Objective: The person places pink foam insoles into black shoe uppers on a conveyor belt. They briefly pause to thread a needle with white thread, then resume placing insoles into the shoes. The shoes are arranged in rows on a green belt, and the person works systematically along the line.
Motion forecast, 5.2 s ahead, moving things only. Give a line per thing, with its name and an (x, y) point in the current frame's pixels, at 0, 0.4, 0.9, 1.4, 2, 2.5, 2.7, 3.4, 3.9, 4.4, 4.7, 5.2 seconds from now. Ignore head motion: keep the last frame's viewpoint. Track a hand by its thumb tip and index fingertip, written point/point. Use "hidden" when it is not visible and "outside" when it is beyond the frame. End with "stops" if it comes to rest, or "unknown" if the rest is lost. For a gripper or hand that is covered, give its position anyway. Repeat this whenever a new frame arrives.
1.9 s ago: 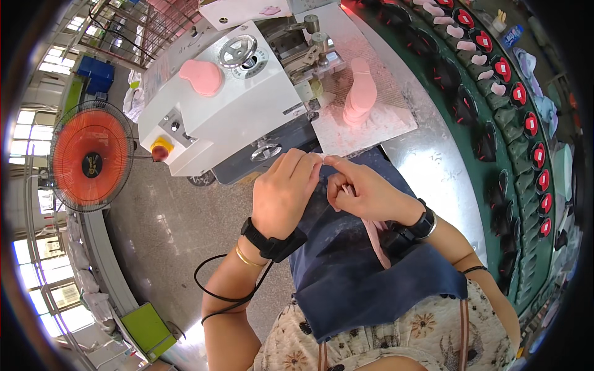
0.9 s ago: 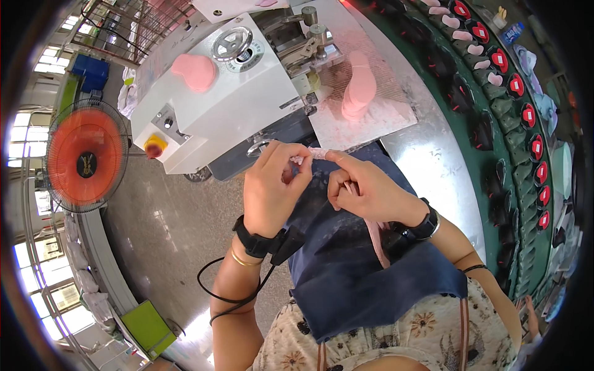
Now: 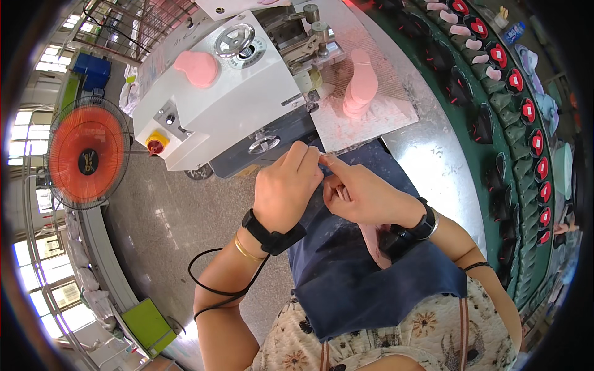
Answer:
small bunch of pink foam insoles: (369, 233) (373, 234) (376, 232) (372, 235) (378, 234) (375, 237) (374, 238) (380, 239) (378, 243) (378, 250) (378, 251) (377, 255)
white finger tape scraps: (283, 148) (257, 145) (310, 160) (309, 160) (308, 159) (316, 159) (310, 158) (311, 161) (273, 151) (236, 142) (296, 162) (298, 166)
left hand: (311, 163)/(314, 157) (272, 145)/(269, 139) (317, 165)/(314, 157) (313, 158)/(315, 151) (318, 160)/(316, 152) (318, 160)/(317, 154) (315, 157)/(314, 150) (319, 162)/(316, 155) (321, 161)/(323, 152) (258, 138)/(257, 132) (308, 164)/(304, 153) (312, 176)/(316, 169)
right hand: (332, 200)/(318, 161) (341, 200)/(321, 159) (342, 196)/(325, 153) (337, 199)/(321, 156) (344, 196)/(326, 150) (341, 197)/(326, 149) (339, 199)/(325, 150) (348, 200)/(333, 144) (347, 200)/(335, 156) (354, 208)/(338, 155) (350, 212)/(329, 156) (349, 211)/(332, 177)

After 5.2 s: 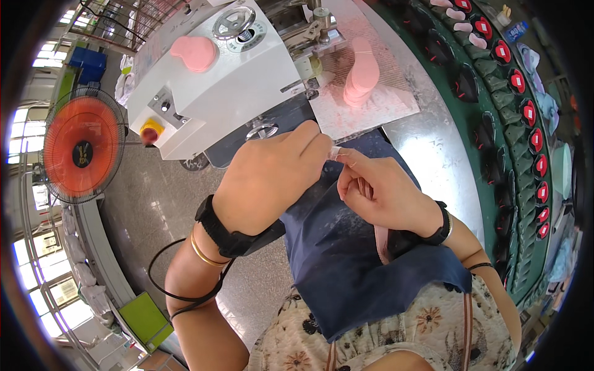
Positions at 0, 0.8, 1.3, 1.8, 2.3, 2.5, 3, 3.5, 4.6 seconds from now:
small bunch of pink foam insoles: (381, 235) (385, 228) (382, 231) (386, 228) (384, 229) (383, 230) (384, 223) stops
white finger tape scraps: (299, 147) (302, 152) (272, 141) (244, 131) (323, 161) (317, 162) (303, 163) (331, 160) (326, 154)
left hand: (314, 157)/(319, 150) (312, 156)/(311, 147) (314, 158)/(316, 145) (263, 127)/(264, 122) (327, 166)/(330, 150) (321, 168)/(332, 156) (316, 167)/(312, 155) (337, 167)/(336, 151) (329, 160)/(329, 147)
right hand: (351, 192)/(333, 157) (361, 183)/(337, 147) (353, 184)/(333, 154) (368, 184)/(335, 149) (360, 178)/(341, 156) (358, 183)/(341, 163) (357, 174)/(336, 147) (354, 178)/(345, 164) (353, 175)/(342, 155)

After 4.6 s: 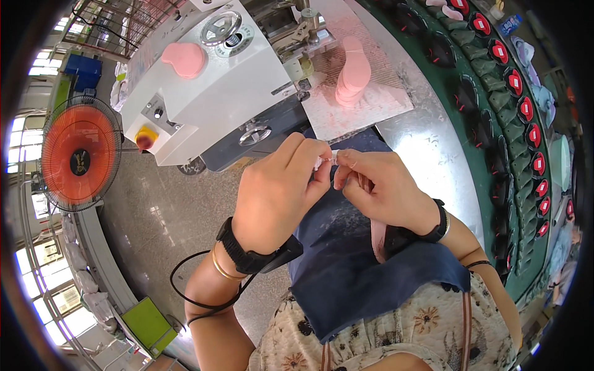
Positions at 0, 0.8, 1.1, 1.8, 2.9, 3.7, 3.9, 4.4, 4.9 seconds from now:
small bunch of pink foam insoles: (378, 231) (379, 228) (378, 231) (380, 230) (390, 218) (369, 203) (352, 204) (331, 199) (342, 190)
white finger tape scraps: (318, 162) (274, 141) (338, 168) (253, 128) (260, 143) hidden hidden hidden hidden
left hand: (322, 168)/(322, 156) (290, 145)/(283, 139) (343, 172)/(343, 159) (265, 128)/(265, 122) (264, 147)/(264, 146) (228, 189)/(239, 193) (206, 204)/(216, 204) (176, 215)/(181, 210) (162, 168)/(156, 162)
right hand: (347, 181)/(335, 162) (353, 179)/(334, 154) (348, 181)/(336, 160) (351, 184)/(325, 161) (369, 177)/(340, 158) (339, 155)/(312, 138) (316, 154)/(293, 144) (300, 155)/(285, 151) (320, 151)/(305, 143)

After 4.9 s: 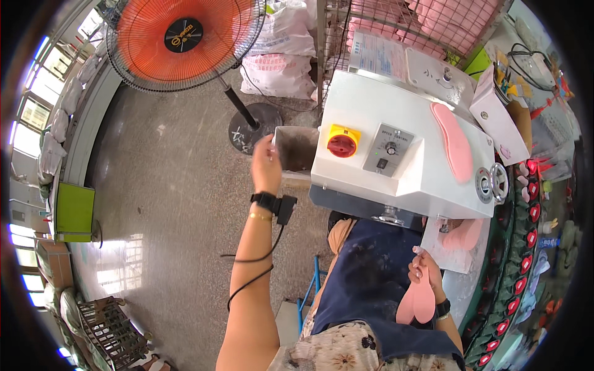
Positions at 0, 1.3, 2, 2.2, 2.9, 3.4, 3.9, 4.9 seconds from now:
stack of pink foam insoles: (463, 234) (475, 227) (479, 278) (479, 284) (461, 291) (451, 314) stops
small bunch of pink foam insoles: (417, 299) (407, 282) (453, 261) (459, 271) (422, 297) (422, 289) (433, 282) (397, 310)
left hand: (273, 149)/(272, 138) (419, 274)/(417, 277) (464, 263)/(456, 258) (467, 277)/(464, 266) (426, 309)/(432, 287) (434, 286)/(430, 280) (444, 280)/(444, 270) (403, 313)/(402, 305)
right hand: (421, 263)/(415, 250) (454, 228)/(479, 224) (475, 289)/(485, 265) (477, 296)/(483, 269) (453, 298)/(469, 281) (453, 303)/(463, 290) (449, 297)/(456, 283) (495, 229)/(504, 222)

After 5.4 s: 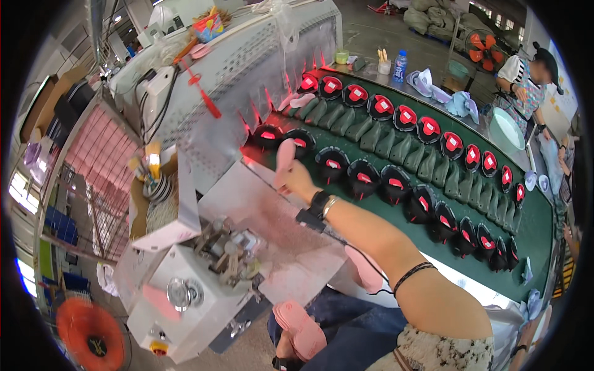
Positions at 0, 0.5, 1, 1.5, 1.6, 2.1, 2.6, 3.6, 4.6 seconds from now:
small bunch of pink foam insoles: (300, 328) (294, 314) (301, 320) (303, 351) (303, 347) (305, 330) (306, 324) (305, 354) (314, 343)
pink foam insole: (285, 160) (306, 107) stops
pink foam insole: hidden hidden (310, 311) (253, 233) (266, 240) (299, 161) (317, 109) stops
pink foam insole: hidden hidden hidden hidden hidden hidden hidden (327, 335) (317, 166)
left hand: (291, 332)/(305, 318) (291, 303)/(300, 297) (299, 315)/(301, 306) (300, 351)/(305, 337) (299, 346)/(304, 335) (303, 329)/(305, 320) (306, 324)/(301, 316) (301, 351)/(301, 334) (307, 341)/(312, 333)
right hand: (280, 173)/(281, 170) (301, 125)/(302, 120) (310, 304)/(307, 294) (277, 237)/(277, 224) (280, 234)/(281, 221) (294, 168)/(293, 171) (289, 226)/(290, 228) (317, 296)/(317, 292) (301, 178)/(303, 182)

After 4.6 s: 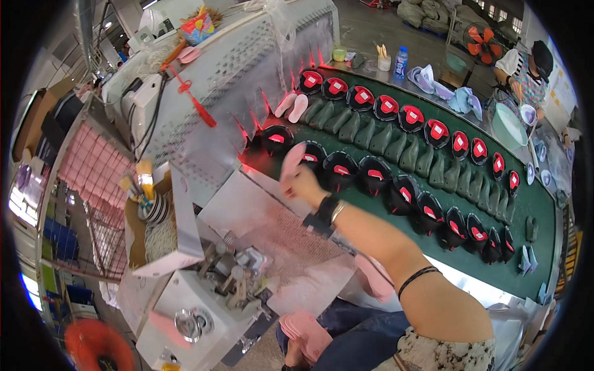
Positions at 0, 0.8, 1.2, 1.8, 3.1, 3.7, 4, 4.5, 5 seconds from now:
small bunch of pink foam insoles: (306, 336) (304, 336) (318, 359) (314, 342) (313, 358) (328, 359) (323, 356) (325, 345) (331, 361)
pink foam insole: (292, 165) (331, 115) stops
pink foam insole: hidden (310, 309) (275, 264) (270, 194) (329, 111) stops
pink foam insole: hidden hidden hidden hidden (320, 311) (290, 282) (272, 218) (334, 120) (334, 120)
left hand: (298, 334)/(305, 326) (299, 328)/(304, 319) (317, 361)/(320, 344) (316, 343)/(314, 336) (304, 353)/(314, 341) (319, 360)/(326, 347) (319, 358)/(321, 347) (321, 345)/(323, 336) (327, 355)/(332, 346)
right hand: (284, 177)/(287, 181) (318, 312)/(317, 307) (276, 256)/(272, 235) (270, 208)/(275, 206) (317, 305)/(315, 296) (300, 259)/(301, 247) (279, 227)/(283, 226) (315, 150)/(316, 143) (329, 314)/(332, 310)

